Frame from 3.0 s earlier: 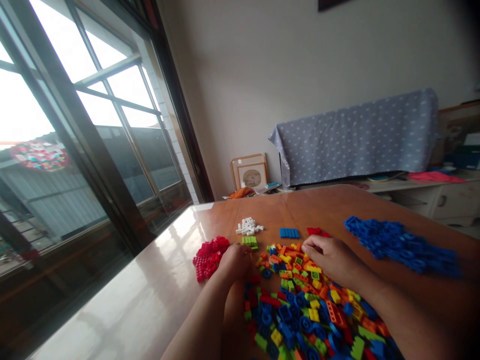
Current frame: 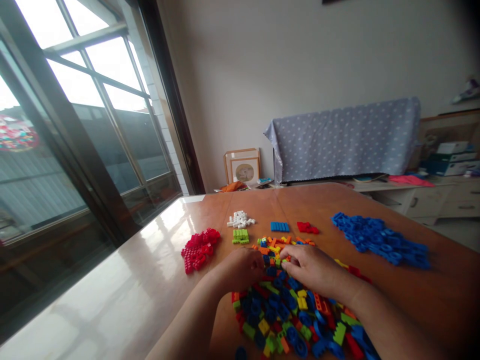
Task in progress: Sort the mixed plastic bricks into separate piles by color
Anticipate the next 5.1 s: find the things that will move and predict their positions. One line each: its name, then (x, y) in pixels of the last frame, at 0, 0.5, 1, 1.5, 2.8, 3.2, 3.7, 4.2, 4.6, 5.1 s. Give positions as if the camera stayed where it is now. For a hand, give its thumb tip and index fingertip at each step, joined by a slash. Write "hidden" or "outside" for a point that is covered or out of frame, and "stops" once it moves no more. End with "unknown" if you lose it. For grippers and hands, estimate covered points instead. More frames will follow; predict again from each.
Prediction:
left hand: (259, 274)/(263, 277) (269, 291)/(274, 292) (236, 244)/(237, 243) (240, 241)/(240, 242) (266, 286)/(266, 284) (264, 284)/(261, 282) (262, 275)/(258, 275) (266, 285)/(267, 282) (261, 282)/(262, 284) (265, 278)/(267, 277)

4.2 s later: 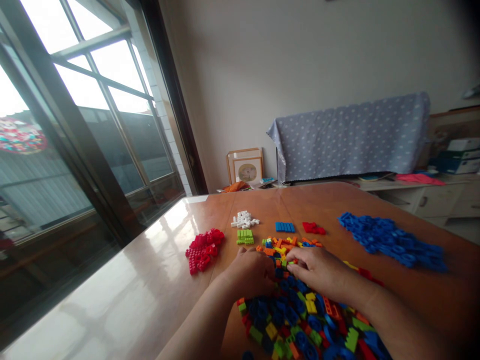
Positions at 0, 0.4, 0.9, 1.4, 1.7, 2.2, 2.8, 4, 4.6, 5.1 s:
long red brick: hidden hidden hidden hidden hidden hidden hidden hidden (280, 262) (327, 204)
left hand: (272, 287)/(273, 284) (267, 285)/(269, 286) (271, 280)/(273, 279) (271, 284)/(270, 277) (261, 268)/(262, 267) (233, 245)/(236, 243) (236, 244)/(238, 241) (258, 277)/(263, 275) (280, 266)/(278, 262) (264, 251)/(263, 253)
right hand: (292, 268)/(289, 269) (292, 267)/(290, 269) (292, 267)/(290, 269) (292, 265)/(290, 267) (291, 266)/(290, 266) (292, 266)/(291, 268) (292, 267)/(291, 270) (291, 267)/(289, 269) (286, 267)/(285, 270) (336, 210)/(335, 213)

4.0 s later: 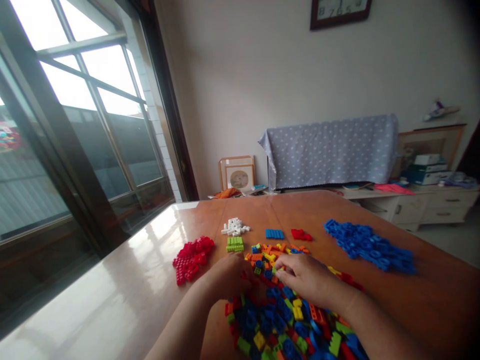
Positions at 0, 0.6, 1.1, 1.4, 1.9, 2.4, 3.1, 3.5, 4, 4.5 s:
long red brick: hidden (268, 269) (311, 212) (309, 224) (309, 232) (305, 235) (310, 242) (310, 242) (312, 242) hidden
left hand: (247, 286)/(252, 284) (269, 274)/(267, 269) (253, 258)/(253, 260) (251, 258)/(251, 263) (251, 258)/(249, 262) (251, 259)/(249, 263) (251, 259)/(249, 264) (251, 259)/(250, 264) (248, 258)/(247, 261) (246, 257)/(245, 260)
right hand: (280, 274)/(278, 276) (275, 274)/(274, 277) (320, 218)/(319, 221) (314, 228)/(316, 230) (309, 233)/(312, 235) (310, 237)/(307, 236) (309, 235)/(311, 239) unknown

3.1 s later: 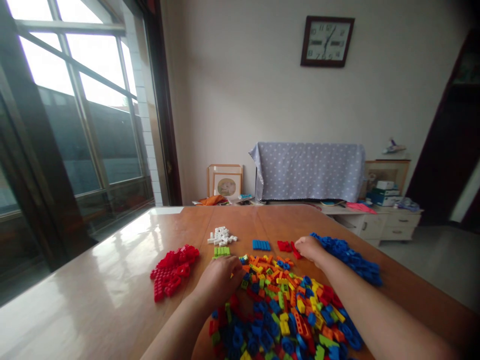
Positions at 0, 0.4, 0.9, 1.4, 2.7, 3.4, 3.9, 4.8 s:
left hand: (242, 272)/(239, 277) (242, 272)/(240, 276) (238, 270)/(236, 273) (236, 269)/(235, 272) (226, 297)/(228, 287) (229, 280)/(233, 276) stops

